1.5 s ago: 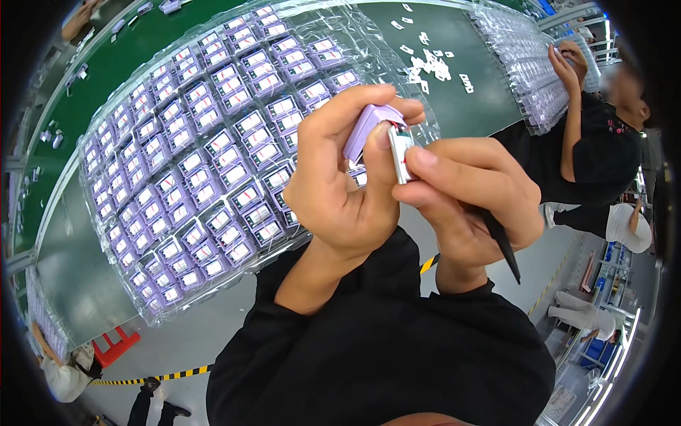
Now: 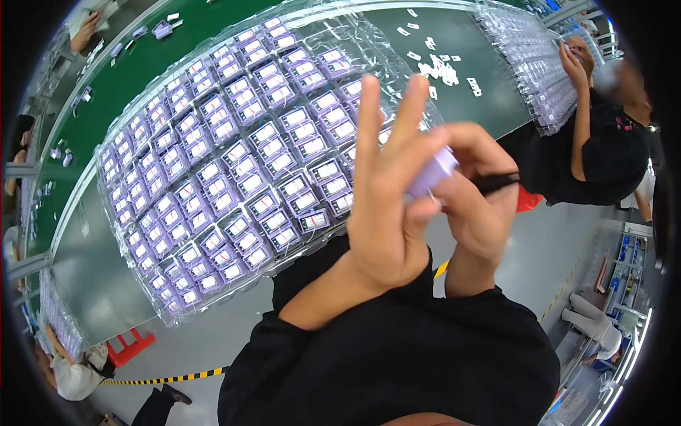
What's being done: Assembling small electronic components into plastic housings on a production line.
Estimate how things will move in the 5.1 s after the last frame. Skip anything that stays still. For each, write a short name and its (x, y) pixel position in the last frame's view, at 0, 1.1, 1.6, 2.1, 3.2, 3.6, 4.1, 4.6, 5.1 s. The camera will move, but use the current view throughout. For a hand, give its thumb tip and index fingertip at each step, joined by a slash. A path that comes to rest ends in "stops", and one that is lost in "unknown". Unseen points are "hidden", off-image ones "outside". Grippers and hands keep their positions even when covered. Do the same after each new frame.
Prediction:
purple housing with battery: (431, 173) (320, 47) stops
purple housing with battery: hidden hidden outside outside (229, 124) (216, 126) (177, 126) (197, 129) (196, 140)
black tweezers: (496, 182) (344, 23) outside outside (286, 48) (295, 68) (234, 95) (231, 107) (232, 120)
small white adhesive liner: hidden hidden hidden hidden (231, 127) (216, 129) (178, 130) (200, 133) (198, 144)
left hand: (444, 208)/(428, 115) (409, 218)/(406, 213) (401, 210)/(401, 188) (420, 245)/(431, 234) (208, 110)/(249, 91) (200, 114)/(232, 103) (153, 120)/(190, 95) (179, 125)/(206, 104) (175, 131)/(209, 110)
right hand: (435, 169)/(429, 132) (321, 36)/(325, 28) outside outside (286, 61)/(278, 31) (283, 89)/(282, 74) (239, 100)/(229, 84) (238, 117)/(228, 96) (232, 122)/(229, 108)

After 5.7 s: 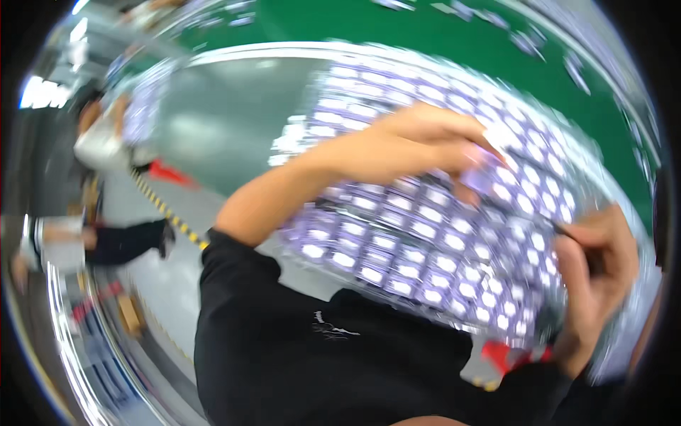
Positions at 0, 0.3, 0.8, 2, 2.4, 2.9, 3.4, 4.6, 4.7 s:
purple housing with battery: (480, 170) (473, 176) (418, 347) (480, 302) (469, 309) (471, 309) (468, 316) (455, 318) (456, 317)
black tweezers: (564, 231) hidden hidden (540, 347) (516, 361) (512, 364) (501, 375) (459, 403) (457, 402)
left hand: (496, 161)/(507, 170) (489, 155)/(499, 165) (441, 317)/(470, 307) (470, 315)/(491, 287) (456, 301)/(486, 274) (455, 311)/(482, 268) (463, 314)/(476, 274) (447, 302)/(463, 279) (446, 305)/(464, 277)
right hand: (573, 253)/(580, 240) (638, 213)/(639, 210) (617, 268)/(627, 269) (523, 306)/(526, 287) (496, 308)/(517, 302) (494, 306)/(516, 304) (483, 312)/(508, 314) (458, 336)/(468, 336) (458, 335)/(468, 335)

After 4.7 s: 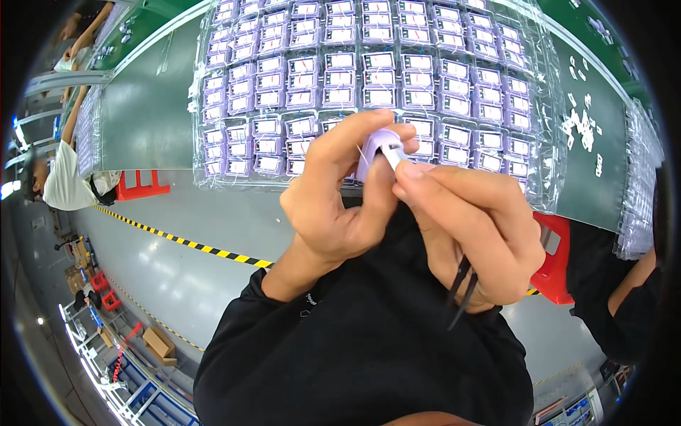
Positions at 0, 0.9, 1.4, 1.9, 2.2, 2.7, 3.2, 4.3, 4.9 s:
purple housing with battery: (379, 151) (427, 203) (562, 68) (501, 8) (503, 10) (503, 10) (503, 10) (503, 10) hidden
purple housing with battery: hidden hidden hidden hidden hidden outside (483, 119) (394, 114) (387, 144)
black tweezers: (462, 288) (500, 221) (522, 45) (514, 2) hidden hidden hidden hidden (430, 173)
small white adhesive liner: hidden hidden hidden hidden hidden hidden hidden (396, 112) (389, 144)
left hand: (371, 152)/(370, 104) (431, 229)/(432, 161) (441, 254)/(462, 253) (456, 221)/(461, 213) (444, 225)/(457, 206) (428, 219)/(441, 204) (416, 283)/(435, 274) (358, 103)/(419, 79) (358, 141)/(401, 98)
right hand: (417, 192)/(418, 174) (425, 219)/(423, 182) (566, 90)/(569, 72) (505, 6)/(506, 3) (508, 2)/outside outside (479, 145)/(491, 107) (489, 184)/(489, 160) (457, 184)/(455, 152)

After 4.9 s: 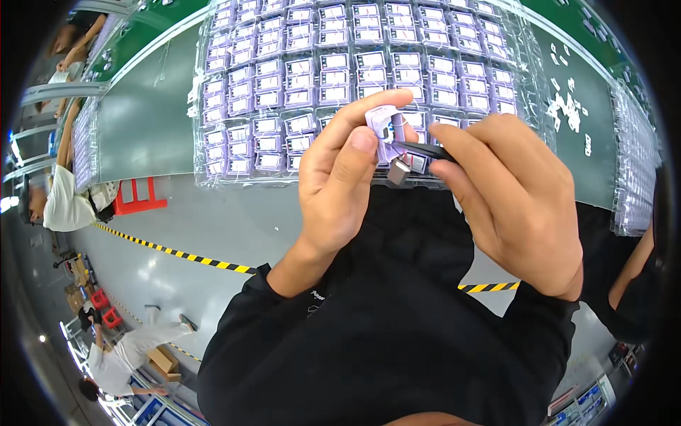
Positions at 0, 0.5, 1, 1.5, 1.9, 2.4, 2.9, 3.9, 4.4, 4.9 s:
purple housing with battery: (386, 132) (381, 143) (376, 146) (368, 148) (372, 150) (396, 159) (404, 163) (439, 146) (407, 143) (407, 146)
black tweezers: (428, 151) (417, 159) (415, 160) (405, 162) (406, 158) (444, 164) (578, 130) (562, 125) stops
small white adhesive liner: (387, 132) (384, 145) (379, 147) (370, 150) (373, 153) (416, 162) hidden hidden hidden hidden
left hand: (360, 129)/(396, 91) (360, 143)/(383, 101) (349, 149)/(381, 104) (337, 154)/(371, 104) (341, 157)/(371, 106) (370, 164)/(396, 118) (383, 161)/(406, 121) (420, 148)/(441, 106) (397, 156)/(397, 102) (419, 159)/(405, 111)
right hand: (453, 166)/(448, 134) (451, 180)/(440, 131) (447, 182)/(440, 137) (427, 168)/(432, 138) (426, 157)/(429, 139) (453, 160)/(464, 152) (573, 121)/(579, 119) (454, 184)/(479, 143) (463, 158)/(469, 143) (460, 153)/(467, 138)

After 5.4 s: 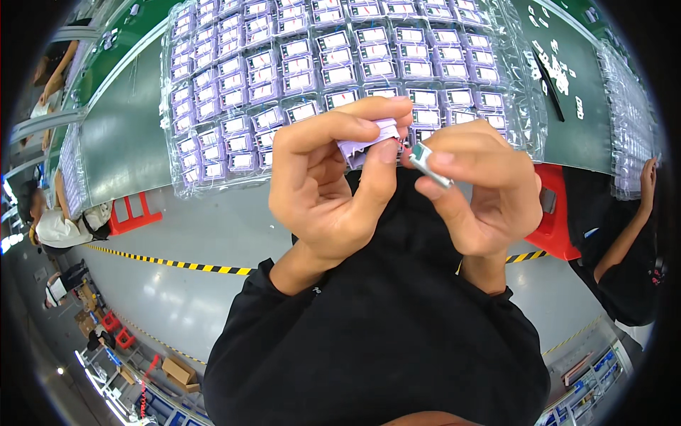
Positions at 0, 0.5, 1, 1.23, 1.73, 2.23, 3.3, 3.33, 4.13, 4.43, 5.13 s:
purple housing with battery: (368, 143) (364, 149) (368, 150) (369, 150) (369, 149) (379, 145) (375, 139) (375, 139) (375, 137) (376, 139) (381, 131)
left hand: (390, 142)/(358, 121) (383, 148)/(344, 136) (385, 153)/(350, 138) (386, 152)/(350, 137) (388, 153)/(353, 132) (395, 159)/(364, 126) (381, 157)/(360, 126) (382, 158)/(360, 128) (372, 166)/(363, 134) (367, 162)/(363, 115) (385, 163)/(357, 97)
right hand: (419, 169)/(442, 148) (392, 201)/(418, 178) (387, 212)/(416, 136) (386, 216)/(417, 139) (388, 207)/(421, 137) (395, 197)/(423, 145) (387, 194)/(422, 137) (387, 194)/(420, 140) (393, 196)/(428, 146) (398, 192)/(432, 139) (431, 141)/(441, 113)

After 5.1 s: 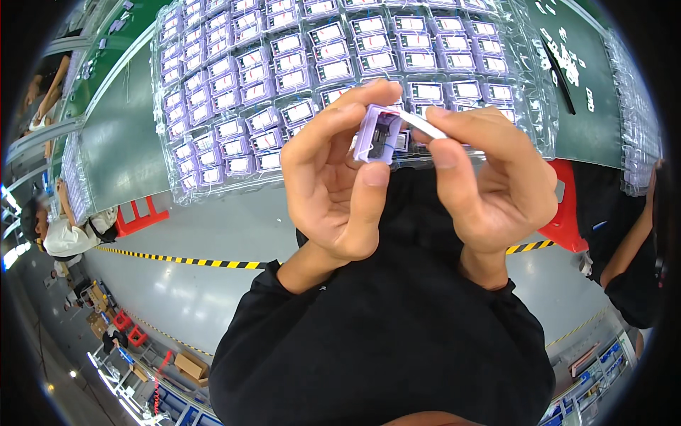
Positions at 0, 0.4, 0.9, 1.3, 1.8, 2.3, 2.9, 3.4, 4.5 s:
purple housing with battery: (379, 135) (378, 145) (369, 148) (359, 149) (369, 135) (377, 136) (394, 159) (403, 170) (401, 165)
left hand: (384, 169)/(351, 100) (385, 147)/(363, 104) (384, 147)/(348, 102) (365, 144)/(332, 110) (380, 163)/(352, 90) (397, 172)/(352, 96) (414, 185)/(377, 120) (428, 191)/(394, 143) (419, 189)/(379, 120)
right hand: (435, 144)/(446, 113) (455, 158)/(455, 133) (426, 185)/(437, 141) (387, 194)/(405, 152) (386, 167)/(402, 139) (390, 168)/(406, 142) (456, 164)/(446, 122) (443, 174)/(457, 141) (416, 191)/(421, 149)

